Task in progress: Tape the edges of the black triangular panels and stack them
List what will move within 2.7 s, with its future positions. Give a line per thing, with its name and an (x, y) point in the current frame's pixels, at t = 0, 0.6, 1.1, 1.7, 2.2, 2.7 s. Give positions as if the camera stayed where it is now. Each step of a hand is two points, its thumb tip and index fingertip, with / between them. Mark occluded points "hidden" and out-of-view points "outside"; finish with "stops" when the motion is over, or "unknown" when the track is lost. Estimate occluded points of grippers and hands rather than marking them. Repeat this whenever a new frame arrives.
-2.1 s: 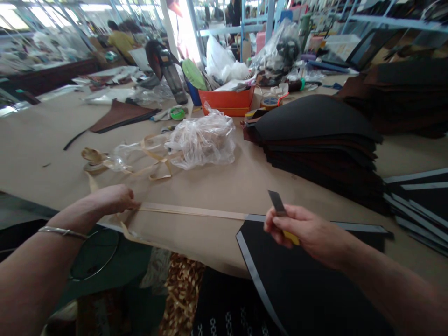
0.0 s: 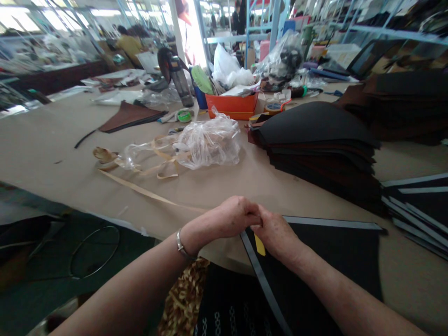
yellow-handled blade knife: (259, 243) (447, 324) outside outside (340, 135) (378, 192)
black triangular panel: (318, 266) (318, 266) (430, 236) outside stops
black triangular panel: (315, 122) (315, 122) (315, 122) (315, 122) (308, 120) (312, 155)
long tan-backed tape strip: (165, 201) (195, 209) (201, 207) (208, 205) (191, 198) (175, 200)
right hand: (254, 224)/(248, 212) (413, 311)/(401, 310) outside outside (339, 135)/(333, 131) (381, 185)/(364, 186)

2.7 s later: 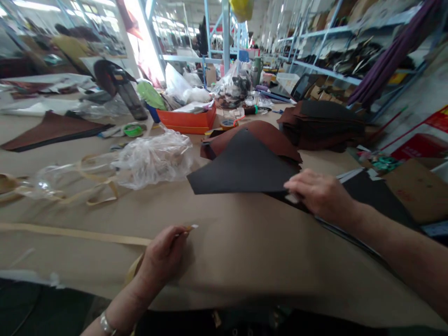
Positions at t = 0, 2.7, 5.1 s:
yellow-handled blade knife: (293, 197) hidden (217, 255)
black triangular panel: (244, 170) (253, 221) (253, 221)
long tan-backed tape strip: (91, 235) (258, 258) (116, 275)
left hand: (185, 235)/(185, 236) (222, 259)/(206, 273) (69, 255)/(65, 257)
right hand: (293, 192)/(285, 193) (332, 245)/(333, 244) (207, 251)/(202, 255)

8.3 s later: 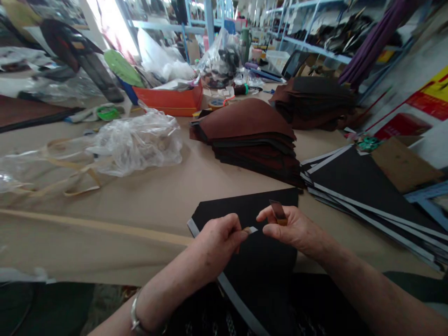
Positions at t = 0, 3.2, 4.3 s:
yellow-handled blade knife: (279, 214) (263, 183) (207, 221)
long tan-backed tape strip: (119, 229) (120, 215) (66, 229)
left hand: (247, 232)/(235, 245) (43, 229)/(21, 239) (187, 210)/(182, 205)
right hand: (262, 230)/(258, 222) (252, 195)/(255, 198) (199, 214)/(199, 205)

